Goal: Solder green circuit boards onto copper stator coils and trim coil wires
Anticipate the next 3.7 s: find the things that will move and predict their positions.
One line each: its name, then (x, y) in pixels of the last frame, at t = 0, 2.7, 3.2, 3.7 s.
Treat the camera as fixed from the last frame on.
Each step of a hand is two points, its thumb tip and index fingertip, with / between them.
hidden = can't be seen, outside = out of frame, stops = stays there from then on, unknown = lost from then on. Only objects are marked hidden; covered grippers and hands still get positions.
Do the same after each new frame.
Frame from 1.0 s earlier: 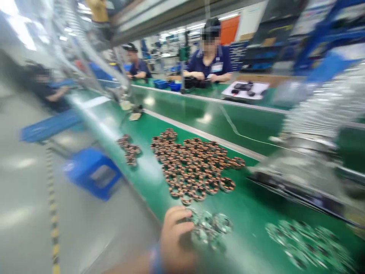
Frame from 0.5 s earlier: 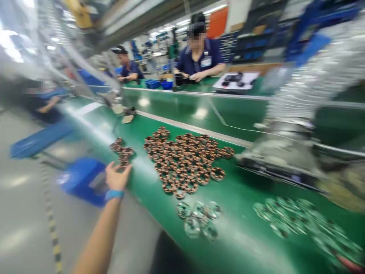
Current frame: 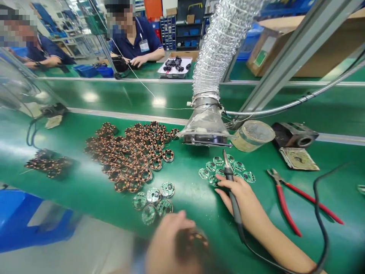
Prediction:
soldering iron: (234, 199) hidden hidden (243, 222)
copper stator coil: (191, 245) (201, 209) stops
left hand: (208, 248)/(197, 207) (207, 216)/(202, 225) stops

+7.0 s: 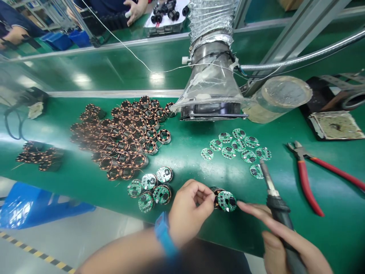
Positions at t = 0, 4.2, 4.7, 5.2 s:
soldering iron: (279, 212) hidden (257, 201) (279, 211)
round green circuit board: (227, 201) (227, 201) (229, 199) (236, 198)
copper stator coil: (220, 200) (224, 201) (225, 200) (230, 199)
left hand: (212, 195)/(212, 200) (217, 202)/(220, 202) (221, 203)/(221, 191) (223, 204)/(233, 194)

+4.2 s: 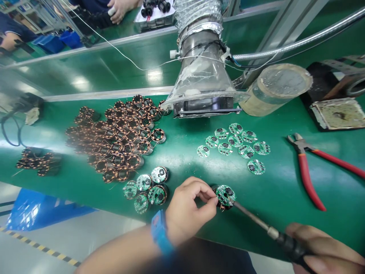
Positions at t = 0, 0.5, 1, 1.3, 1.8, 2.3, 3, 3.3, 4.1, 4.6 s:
round green circuit board: (226, 196) (229, 198) (234, 199) (236, 200) (226, 196) (220, 192) (198, 197) (198, 197) (155, 193) (98, 186)
copper stator coil: (221, 199) (222, 198) (227, 196) (227, 196) (220, 194) (219, 195) (197, 199) (197, 199) (155, 197) (98, 190)
bunch of stators with green boards: (147, 190) (147, 190) (147, 190) (147, 190) (147, 190) (147, 190) (147, 190) (147, 190) (132, 197) (79, 191)
left hand: (213, 201)/(216, 201) (216, 202)/(216, 190) (219, 203)/(229, 192) (220, 204)/(226, 191) (218, 200)/(225, 198) (212, 213)/(209, 184) (188, 231)/(172, 191) (150, 231)/(124, 180) (142, 227)/(124, 185) (95, 209)/(81, 176)

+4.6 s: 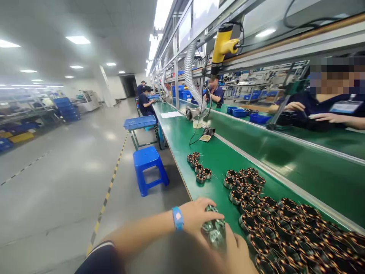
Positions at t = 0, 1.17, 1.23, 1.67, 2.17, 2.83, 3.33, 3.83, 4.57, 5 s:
bunch of stators with green boards: (212, 225) (216, 197) stops
bunch of copper stator coils: (285, 247) outside outside outside outside stops
left hand: (211, 260)/(224, 218) outside outside unknown

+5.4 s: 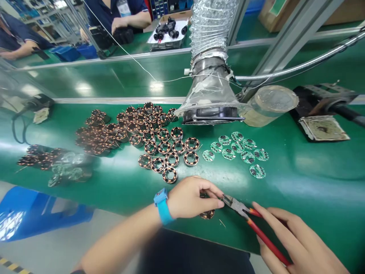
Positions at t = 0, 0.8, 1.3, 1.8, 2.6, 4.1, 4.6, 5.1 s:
red-handled wire cutters: (250, 215) hidden hidden (253, 228) (252, 224) (231, 210) (255, 207) (237, 215)
copper stator coil: (206, 209) (205, 208) (209, 213) (207, 209) (207, 207) (230, 176) stops
copper stator coil: (169, 175) (169, 175) (169, 175) (169, 175) (169, 175) (194, 202) (197, 202) (199, 200)
left hand: (226, 205)/(227, 200) (220, 222)/(222, 209) (225, 221)/(230, 218) (221, 204)/(228, 204) (219, 202)/(226, 200) (193, 212)/(182, 201) (200, 206)/(202, 188) (213, 196)/(215, 192)

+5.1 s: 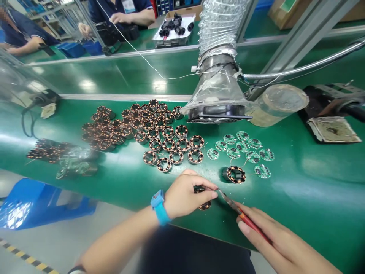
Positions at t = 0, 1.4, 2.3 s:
red-handled wire cutters: (241, 213) (245, 215) (232, 210)
left hand: (216, 194)/(219, 190) (212, 202)/(206, 184) (206, 191)/(211, 189)
right hand: (236, 218)/(230, 198) (245, 229)/(232, 204) (230, 221)/(218, 203)

